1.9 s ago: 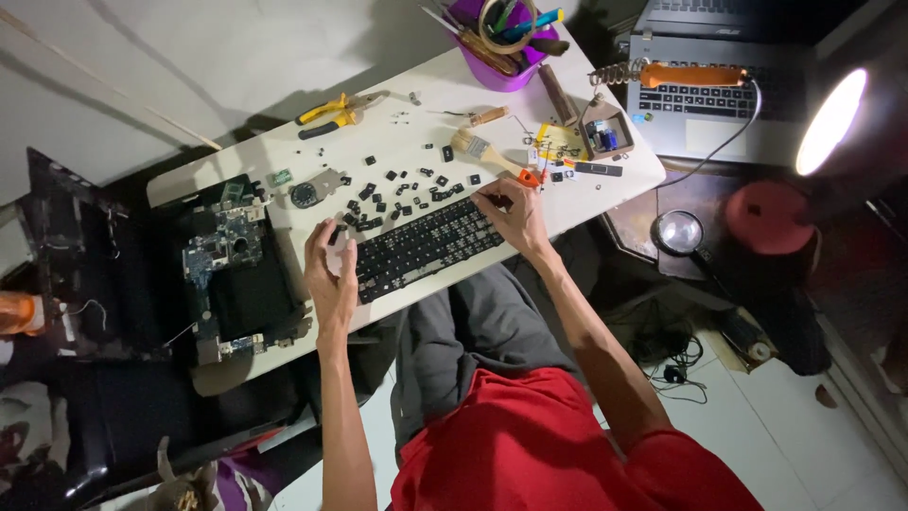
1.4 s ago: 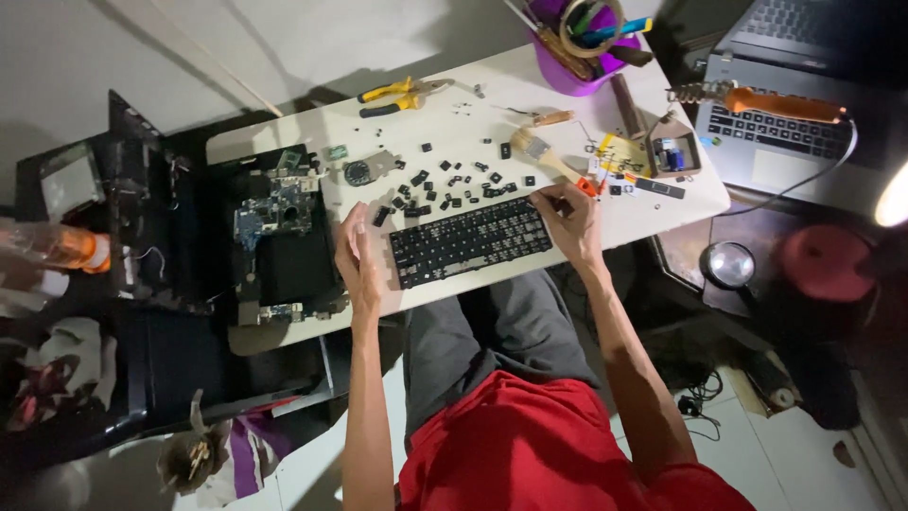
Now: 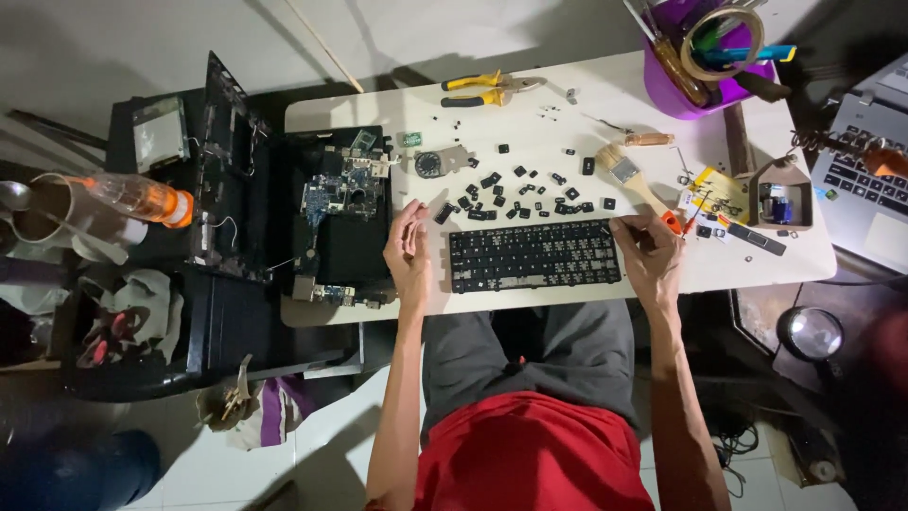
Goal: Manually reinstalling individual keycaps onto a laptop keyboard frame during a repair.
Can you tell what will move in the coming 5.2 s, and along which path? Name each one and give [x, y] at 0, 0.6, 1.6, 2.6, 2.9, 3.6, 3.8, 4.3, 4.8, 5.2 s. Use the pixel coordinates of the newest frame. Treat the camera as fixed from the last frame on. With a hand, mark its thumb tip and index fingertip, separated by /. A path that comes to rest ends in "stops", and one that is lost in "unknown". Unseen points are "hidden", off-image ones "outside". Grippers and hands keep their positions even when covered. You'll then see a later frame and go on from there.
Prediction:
left hand: [424, 228]/[417, 203] [475, 203]/[481, 191] [514, 177]/[508, 171] [467, 172]/[471, 169] [449, 183]/[446, 156] [467, 168]/[457, 157] [480, 168]/[469, 161] [439, 198]/[446, 191] [457, 219]/[455, 207] [470, 223]/[470, 206]

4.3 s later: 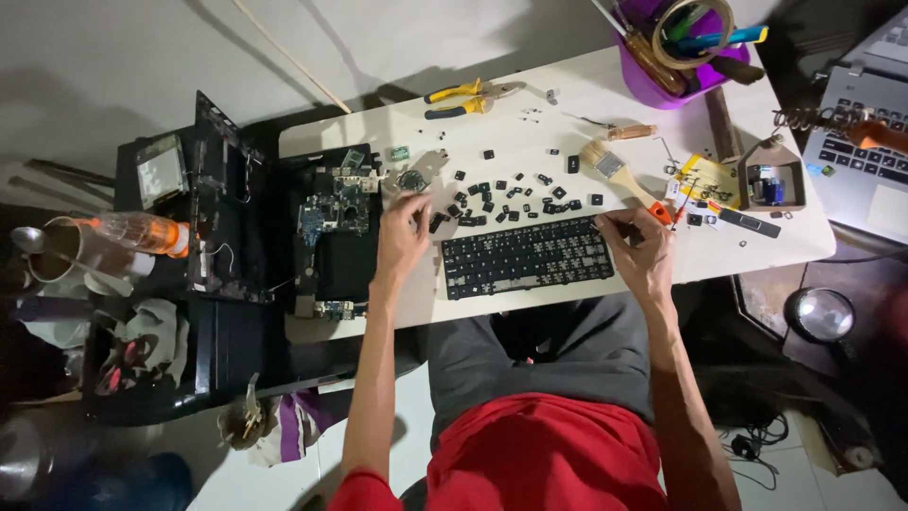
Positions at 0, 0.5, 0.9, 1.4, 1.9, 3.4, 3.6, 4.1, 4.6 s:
left hand: [428, 207]/[434, 199] [446, 226]/[443, 214] [458, 228]/[458, 212] [466, 235]/[462, 212] [454, 230]/[444, 205] [450, 227]/[443, 206] [448, 228]/[441, 205] [444, 225]/[422, 190] [438, 226]/[405, 188]

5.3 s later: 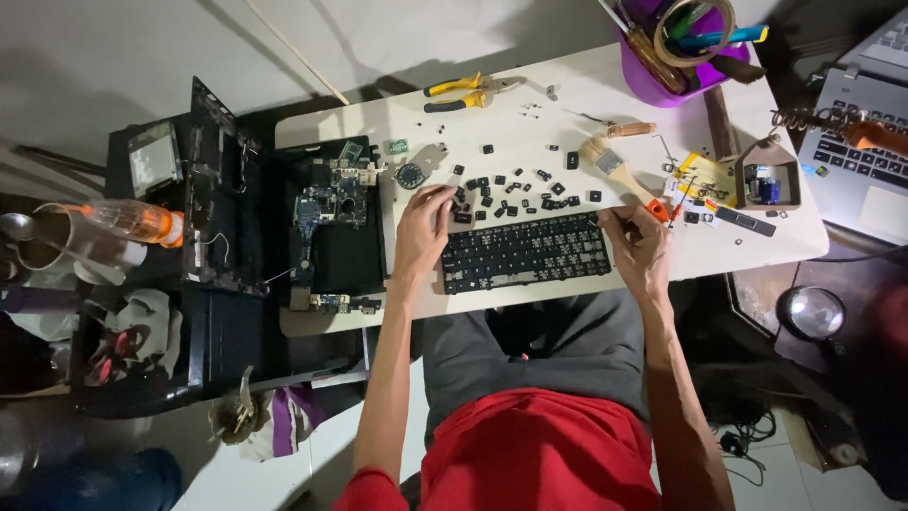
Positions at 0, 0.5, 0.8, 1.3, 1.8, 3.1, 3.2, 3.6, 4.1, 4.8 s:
small black keycap: hidden hidden [453, 186] [490, 212] [481, 227] stops
left hand: [449, 202]/[458, 187] [455, 197]/[467, 190] [458, 191]/[460, 187] [492, 223]/[490, 210] [480, 230]/[479, 222] [502, 291]/[477, 228] [502, 291]/[476, 228] [504, 288]/[476, 229] [500, 289]/[480, 236] [499, 288]/[482, 239]
right hand: [604, 213]/[604, 221] [605, 213]/[604, 219] [604, 211]/[602, 220] [527, 225]/[528, 216] [484, 230]/[487, 225] [486, 232]/[493, 228] [487, 232]/[493, 230] [488, 232]/[493, 233] [487, 233]/[494, 231] [481, 228]/[493, 220]

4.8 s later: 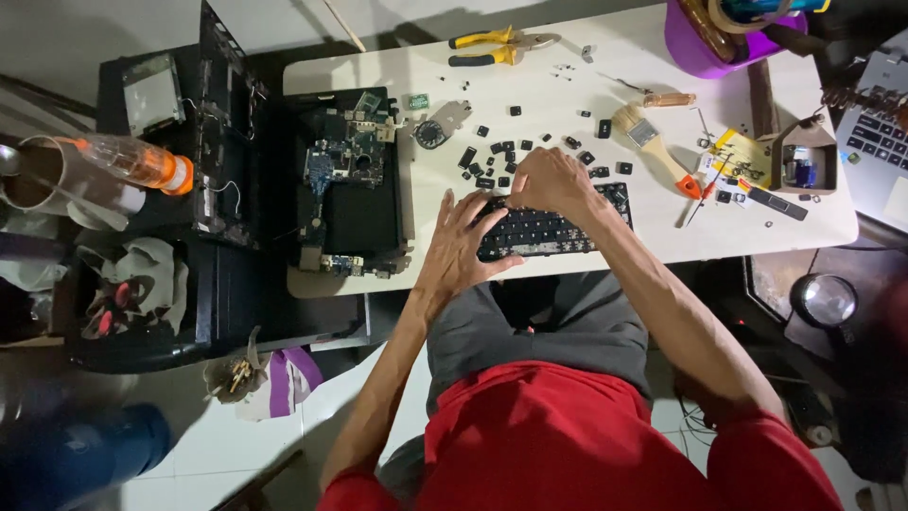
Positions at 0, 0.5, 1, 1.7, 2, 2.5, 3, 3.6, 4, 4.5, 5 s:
small black keycap: [481, 131] [481, 131] [481, 131] [481, 131] [481, 131] [481, 131] [481, 131] [481, 131] [481, 134] [478, 129] [567, 173]
left hand: [522, 263]/[509, 211] [519, 260]/[509, 207] [519, 259]/[509, 206] [503, 220]/[470, 169] [430, 199]/[442, 171] [434, 196]/[451, 178] [451, 199]/[457, 183] [458, 132]/[466, 123] [488, 138]/[473, 132] [484, 133]/[476, 127] [568, 178]/[565, 172]
right hand: [504, 200]/[516, 192] [511, 198]/[512, 187] [513, 198]/[514, 187] [602, 178]/[608, 177] [637, 195]/[638, 198] stops

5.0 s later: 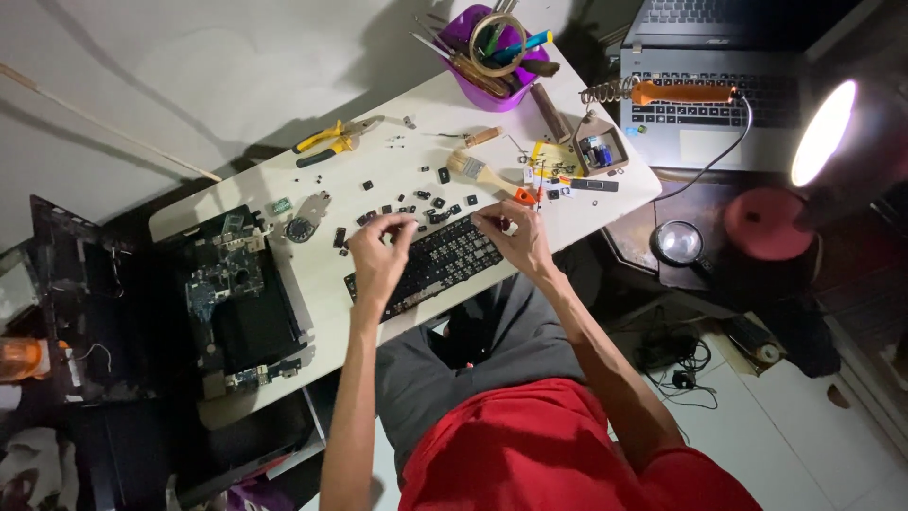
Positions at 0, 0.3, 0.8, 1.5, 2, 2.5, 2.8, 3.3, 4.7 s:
small black keycap: [413, 221] [446, 247] [448, 276] [449, 237] stops
left hand: [416, 225]/[413, 221] [460, 254]/[457, 249] [449, 285]/[449, 275] [397, 306]/[353, 269] [412, 318]/[356, 266] [449, 305]/[402, 243] [462, 293]/[423, 233] [458, 288]/[441, 238] [458, 287]/[441, 243]
right hand: [474, 221]/[474, 215] [451, 251]/[445, 236] [460, 278]/[451, 270] [451, 241]/[447, 235] [453, 241]/[454, 236] [454, 242]/[453, 237] [456, 238]/[456, 237] [457, 234]/[459, 228] [458, 236]/[452, 231]

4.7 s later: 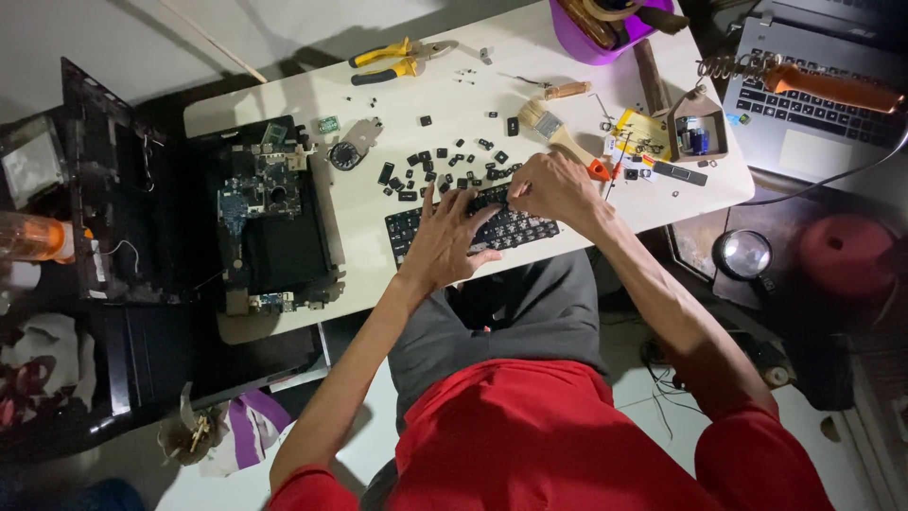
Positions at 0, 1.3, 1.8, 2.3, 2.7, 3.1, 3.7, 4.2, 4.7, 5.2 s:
left hand: [506, 258]/[497, 207] [503, 257]/[500, 210] [508, 253]/[491, 201] [505, 254]/[502, 206] [504, 254]/[505, 204] [502, 254]/[504, 205] [506, 259]/[490, 202] [506, 260]/[499, 212] [502, 259]/[501, 213] [488, 263]/[461, 195]
right hand: [515, 202]/[509, 194] [512, 202]/[517, 189] [509, 204]/[511, 199] [512, 178]/[516, 166] [531, 181]/[532, 172] [535, 193]/[535, 176] [549, 181]/[552, 183] [514, 201]/[516, 196] [511, 195]/[512, 192] [548, 207]/[547, 199]

